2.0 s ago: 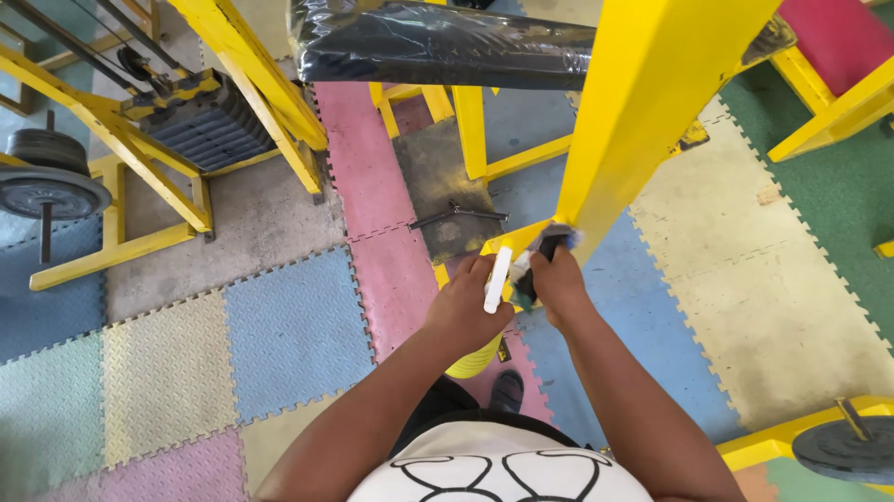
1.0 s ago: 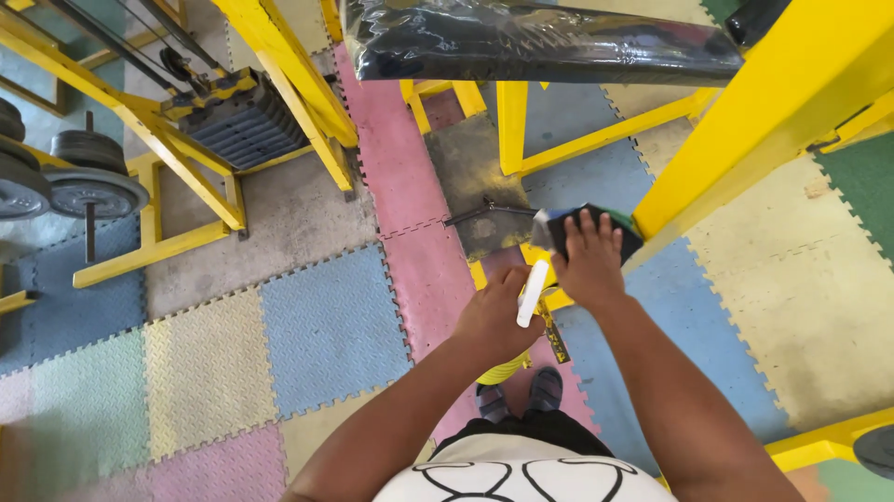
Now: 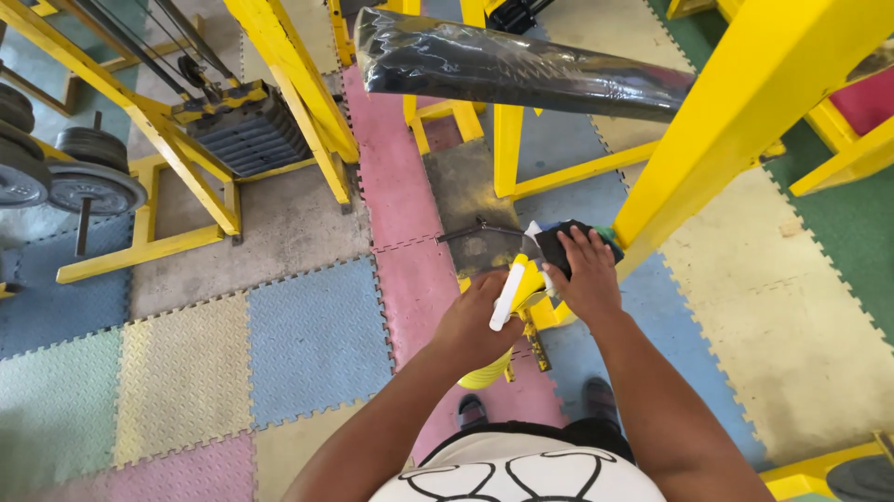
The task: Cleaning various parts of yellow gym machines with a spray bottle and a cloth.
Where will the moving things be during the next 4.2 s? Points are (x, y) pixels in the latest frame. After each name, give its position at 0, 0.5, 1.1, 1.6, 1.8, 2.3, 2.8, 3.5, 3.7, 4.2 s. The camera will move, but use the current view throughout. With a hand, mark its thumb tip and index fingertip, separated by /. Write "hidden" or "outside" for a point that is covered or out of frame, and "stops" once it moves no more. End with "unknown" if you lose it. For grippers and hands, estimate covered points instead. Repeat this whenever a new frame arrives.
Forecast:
yellow spray bottle with white trigger head: (494, 326) (604, 323) (591, 350) (566, 405) (564, 401) (553, 401) (562, 407) (629, 436) (643, 437) (624, 462)
multicolored patchwork cleaning cloth: (570, 250) (608, 267) (706, 233) (647, 174) (616, 147) (603, 141) (628, 224) (618, 305) (640, 310) (605, 315)
left hand: (516, 320)/(512, 275) (625, 313)/(610, 258) (613, 335)/(587, 274) (593, 396)/(554, 329) (590, 393)/(556, 329) (578, 395)/(553, 328) (593, 396)/(556, 333) (659, 426)/(607, 377) (673, 430)/(623, 385) (650, 453)/(597, 407)
right hand: (548, 268)/(565, 234) (597, 290)/(593, 260) (680, 275)/(693, 251) (619, 240)/(603, 183) (670, 154)/(680, 65) (617, 183)/(684, 76) (598, 272)/(606, 238) (632, 329)/(590, 331) (653, 334)/(611, 331) (616, 337)/(584, 332)

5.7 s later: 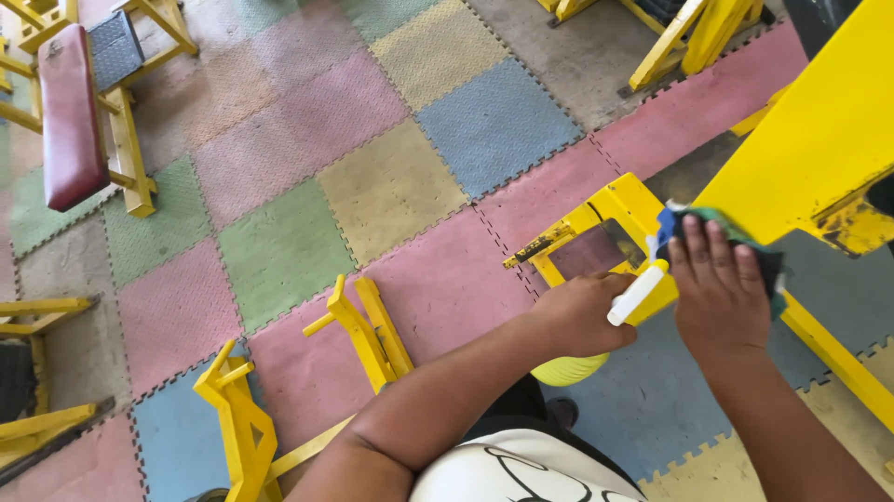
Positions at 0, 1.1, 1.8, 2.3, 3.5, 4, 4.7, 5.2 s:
yellow spray bottle with white trigger head: (608, 321) (582, 325) (587, 314) (601, 315) (588, 328) (598, 343) (643, 365) (661, 375)
multicolored patchwork cleaning cloth: (719, 254) (678, 306) (677, 314) (698, 324) (675, 250) (680, 234) (683, 263) (706, 227)
left hand: (631, 335)/(639, 287) (603, 339)/(631, 290) (618, 331)/(629, 289) (629, 322)/(627, 281) (612, 328)/(605, 287) (627, 345)/(622, 293) (674, 367)/(671, 299) (698, 377)/(685, 323)
right hand: (687, 275)/(679, 243) (640, 324)/(630, 293) (638, 342)/(621, 320) (684, 362)/(654, 338) (650, 286)/(640, 248) (658, 274)/(644, 235) (669, 304)/(654, 272) (686, 278)/(671, 239)

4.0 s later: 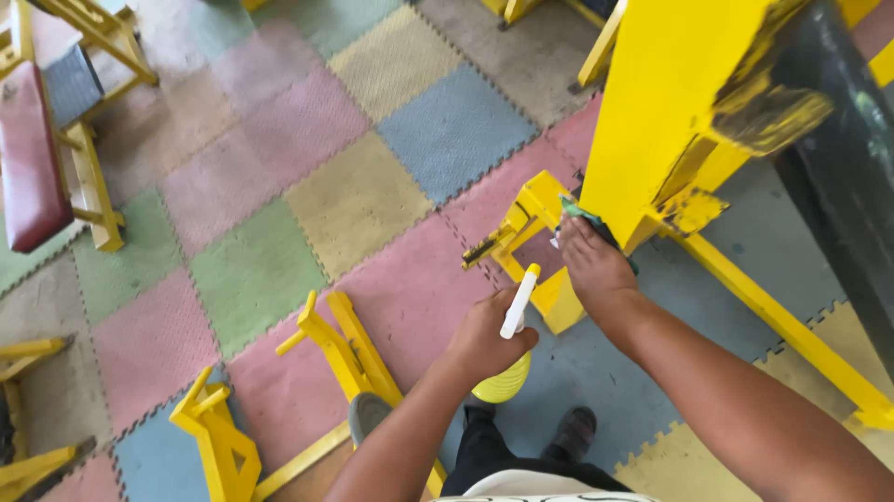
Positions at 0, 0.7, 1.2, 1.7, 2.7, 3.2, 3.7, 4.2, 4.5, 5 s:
yellow spray bottle with white trigger head: (508, 336) (540, 353) (561, 361) (550, 353) (593, 339) (644, 315) (665, 305) (663, 299) (653, 316) (634, 352)
multicolored patchwork cleaning cloth: (592, 229) (599, 256) (608, 220) (604, 249) (712, 280) (727, 248) (713, 246) (714, 247) (690, 197) (627, 245)
left hand: (532, 336)/(529, 287) (565, 352)/(561, 289) (590, 359)/(581, 311) (575, 354)/(565, 300) (620, 346)/(609, 306) (669, 312)/(639, 259) (690, 294)/(648, 255) (683, 285)/(641, 253) (668, 301)/(626, 263) (649, 341)/(611, 303)
right hand: (576, 268)/(561, 232) (590, 296)/(575, 266) (595, 270)/(580, 234) (588, 279)/(573, 246) (732, 270)/(725, 258) (739, 238)/(728, 224) (723, 236)/(711, 224) (725, 242)/(711, 231) (674, 236)/(687, 201) (625, 267)/(606, 260)

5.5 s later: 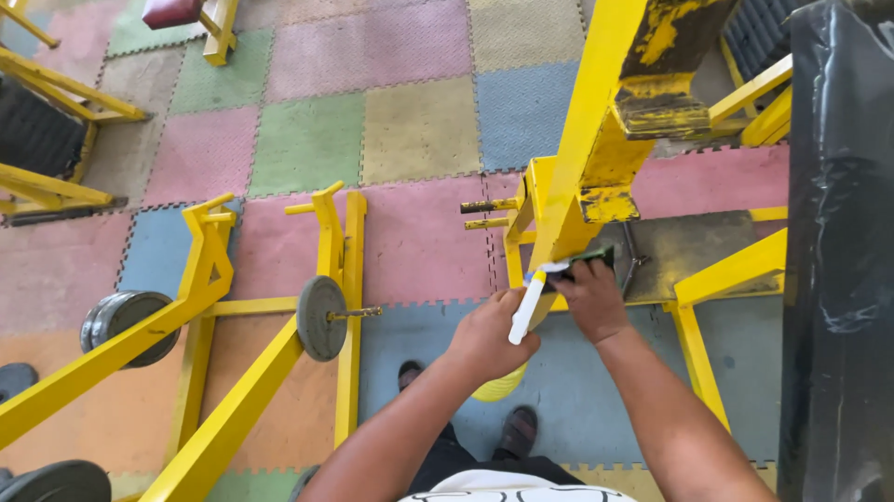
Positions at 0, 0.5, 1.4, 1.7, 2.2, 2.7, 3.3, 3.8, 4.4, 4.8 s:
yellow spray bottle with white trigger head: (513, 340) (529, 335) (514, 325) (517, 324) (512, 308) (525, 315) (513, 290) (544, 277) (540, 277) (540, 285)
multicolored patchwork cleaning cloth: (577, 268) (591, 304) (571, 271) (578, 252) (570, 225) (684, 241) (608, 159) (712, 258) (701, 218) (668, 204)
left hand: (532, 337)/(525, 290) (548, 330)/(532, 306) (529, 319)/(523, 278) (535, 319)/(532, 273) (532, 306)/(522, 256) (545, 315)/(539, 254) (536, 291)/(523, 220) (563, 289)/(553, 224) (560, 286)/(562, 218) (560, 292)/(557, 227)
right hand: (565, 287)/(551, 277) (592, 330)/(576, 311) (558, 298)/(548, 284) (560, 273)/(555, 251) (561, 245)/(554, 223) (665, 246)/(689, 227) (610, 199)/(600, 162) (714, 268)/(740, 243) (694, 248)/(727, 237) (637, 217)/(659, 211)

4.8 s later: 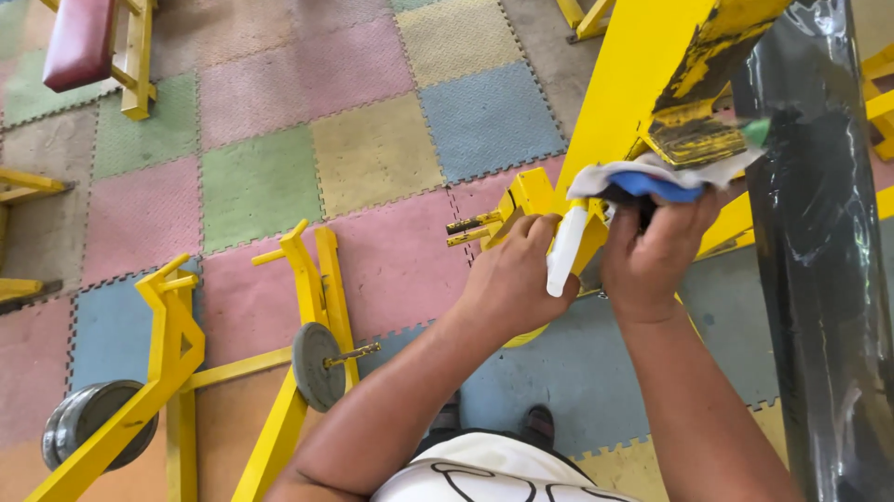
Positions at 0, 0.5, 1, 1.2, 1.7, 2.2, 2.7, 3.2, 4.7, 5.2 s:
yellow spray bottle with white trigger head: (549, 279) (544, 280) (546, 276) (545, 279) (537, 280) (524, 283) (515, 281) (517, 278) (572, 287) (552, 288)
multicolored patchwork cleaning cloth: (659, 179) (634, 177) (623, 182) (616, 175) (862, 201) (710, 106) (618, 177) (594, 268) (630, 264) (611, 197)
left hand: (571, 282)/(553, 220) (567, 281)/(545, 216) (570, 285)/(548, 221) (564, 280)/(544, 221) (559, 286)/(543, 224) (548, 283)/(535, 223) (533, 282)/(526, 219) (539, 277)/(529, 237) (595, 287)/(567, 259) (573, 288)/(552, 235)
right hand: (631, 196)/(653, 187) (637, 208)/(632, 181) (669, 210)/(642, 177) (624, 209)/(617, 184) (741, 158)/(749, 128) (689, 181)/(688, 154) (569, 217)/(586, 188) (566, 293)/(545, 274) (655, 258)/(642, 242) (647, 206)/(641, 175)

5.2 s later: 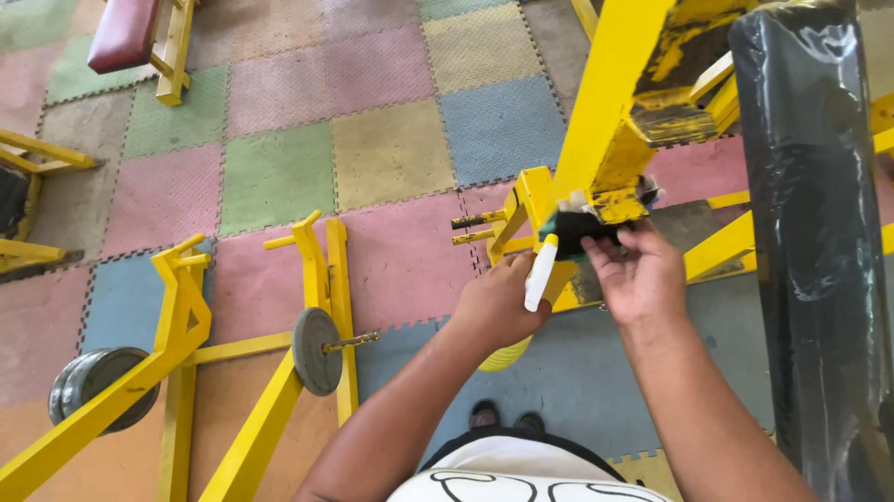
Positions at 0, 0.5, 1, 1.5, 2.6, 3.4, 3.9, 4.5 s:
yellow spray bottle with white trigger head: (525, 305) (510, 308) (560, 301) (635, 289) (678, 319) (737, 233) (789, 163) (798, 137)
multicolored patchwork cleaning cloth: (594, 223) (588, 252) (606, 238) (641, 207) (643, 207) (655, 184) (677, 123) (639, 120)
left hand: (545, 307)/(531, 254) (531, 309)/(524, 258) (582, 303)/(563, 269) (654, 278)/(624, 249) (698, 311)/(663, 276) (751, 221)/(707, 191) (793, 157)/(754, 140) (799, 131)/(764, 117)
right hand: (627, 235)/(625, 204) (597, 245)/(607, 226) (619, 237)/(599, 223) (661, 190)/(629, 194) (650, 202)/(632, 193) (664, 184)/(639, 178) (690, 125)/(673, 125) (675, 145)/(645, 134)

